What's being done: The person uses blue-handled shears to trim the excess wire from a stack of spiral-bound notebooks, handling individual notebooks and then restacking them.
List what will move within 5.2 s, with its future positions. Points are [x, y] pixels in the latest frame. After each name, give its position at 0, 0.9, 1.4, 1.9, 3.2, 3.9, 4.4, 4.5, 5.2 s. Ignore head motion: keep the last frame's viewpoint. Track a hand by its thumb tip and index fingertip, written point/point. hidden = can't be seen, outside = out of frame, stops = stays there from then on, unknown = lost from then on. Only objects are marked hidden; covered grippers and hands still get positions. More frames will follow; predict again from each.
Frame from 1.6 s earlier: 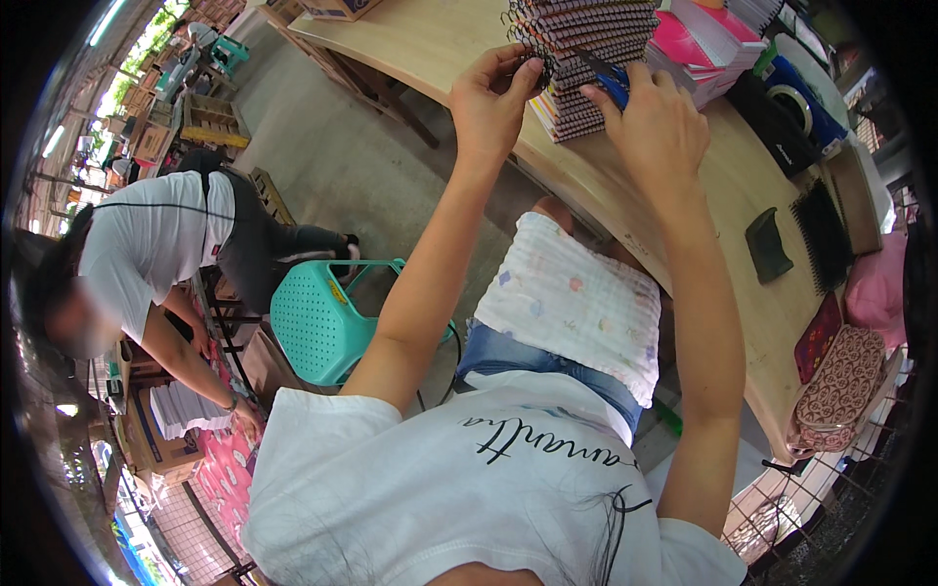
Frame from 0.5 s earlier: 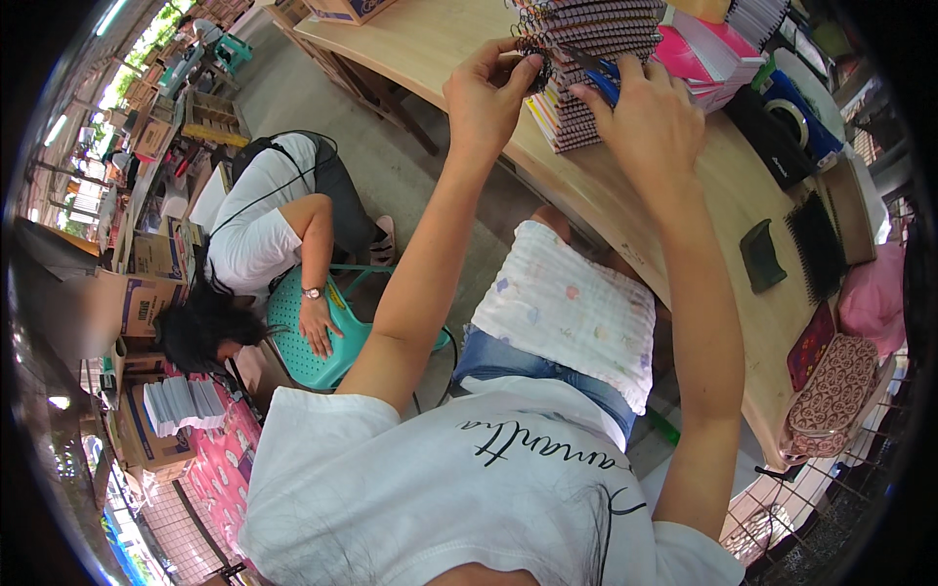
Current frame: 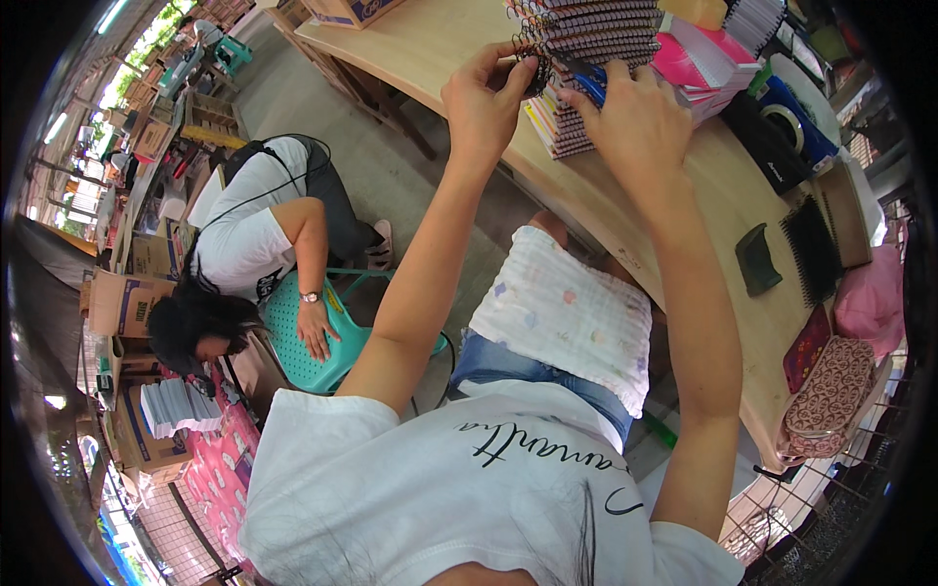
blue-handled shears: [583, 78] [815, 302] [725, 159] [597, 80] [610, 69] [600, 56] [591, 60] [603, 65] [603, 51]
bunch of black wire clippings: [532, 70] [803, 83] hidden hidden hidden hidden hidden hidden hidden
bunch of black wire clippings: hidden hidden hidden [532, 46] [535, 43] [536, 31] [525, 25] stops
left hand: [530, 61]/[521, 49] [809, 79]/[801, 67] [586, 120]/[562, 91] [540, 56]/[524, 40] [535, 54]/[528, 42] [542, 30]/[534, 25] [536, 32]/[528, 26] unknown
right hand: [569, 89]/[620, 79] [816, 289]/[801, 283] [696, 155]/[720, 152] [581, 97]/[626, 82] [589, 83]/[637, 75] [579, 75]/[631, 63] [573, 79]/[617, 79] [579, 78]/[623, 80] [584, 65]/[633, 57]

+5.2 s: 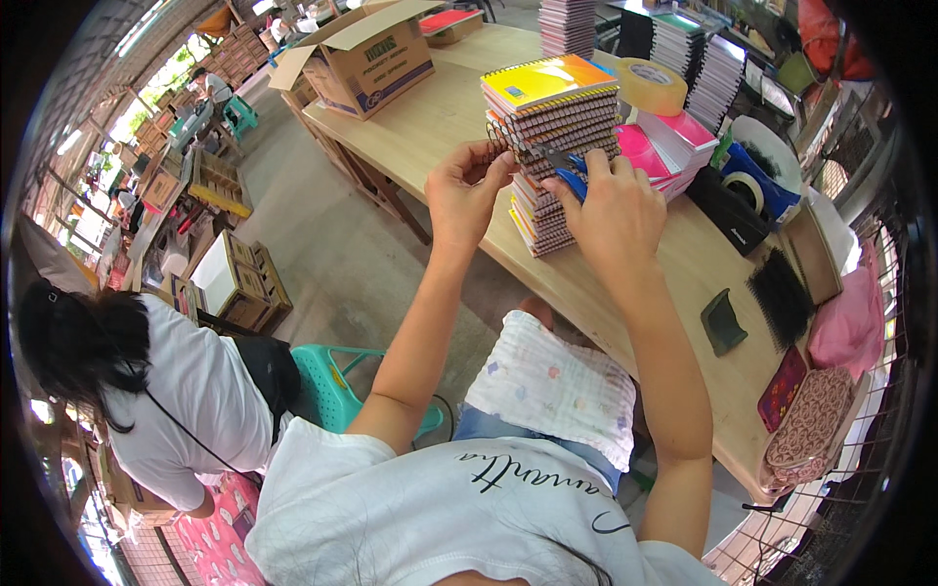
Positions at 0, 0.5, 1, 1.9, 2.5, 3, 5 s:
blue-handled shears: [567, 170] [552, 158] [553, 150] [560, 150] [567, 152] [563, 147] [722, 284]
left hand: [508, 155]/[503, 146] [506, 144]/[496, 120] [507, 138]/[502, 117] [507, 142]/[502, 123] [505, 142]/[501, 123] [506, 143]/[502, 125] [708, 122]/[690, 31]
right hand: [552, 185]/[592, 171] [536, 185]/[579, 175] [538, 167]/[579, 158] [543, 175]/[592, 155] [546, 170]/[592, 162] [552, 161]/[589, 158] [711, 291]/[724, 265]

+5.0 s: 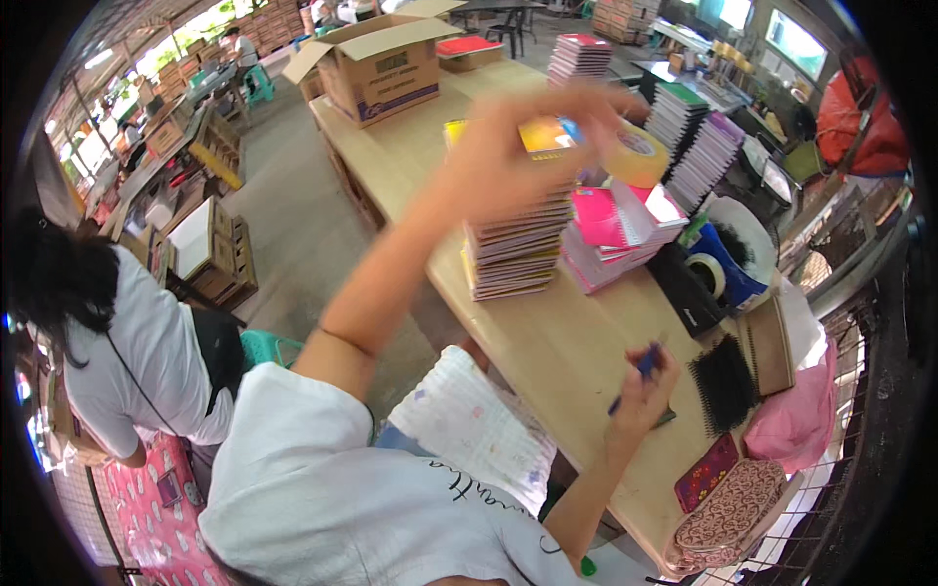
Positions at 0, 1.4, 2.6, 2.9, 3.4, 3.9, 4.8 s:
blue-handled shears: [645, 363] [494, 232] [490, 240] [483, 259] [488, 261] [481, 264] [489, 261]
left hand: [638, 207]/[650, 104] [506, 191]/[550, 126] [496, 188]/[550, 125] stops
right hand: [630, 368]/[653, 344] [475, 245]/[511, 225] [472, 250]/[501, 238] [473, 254]/[484, 253] [476, 259]/[489, 257] [462, 270]/[488, 261] [472, 269]/[496, 260]

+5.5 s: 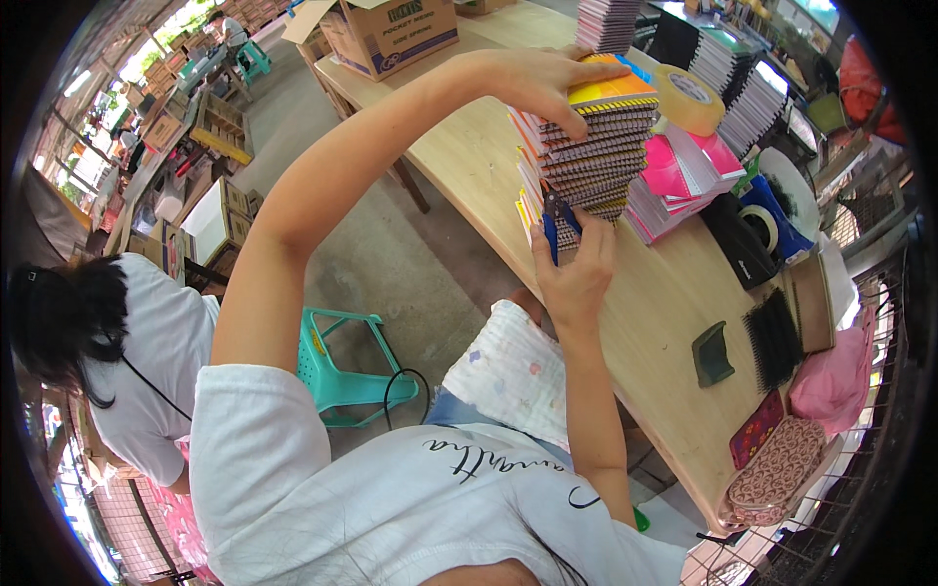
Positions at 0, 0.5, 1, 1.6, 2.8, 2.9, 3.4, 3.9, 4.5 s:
blue-handled shears: [554, 214] [570, 223] [574, 224] [561, 228] [558, 232] [559, 227] [568, 227] [569, 233] [562, 249]
right hand: [543, 227]/[575, 214] [557, 230]/[584, 222] [560, 232]/[582, 227] [554, 240]/[579, 231] [548, 247]/[581, 228] [548, 243]/[582, 222] [558, 233]/[568, 223] [558, 238]/[569, 233] [561, 239]/[558, 240]

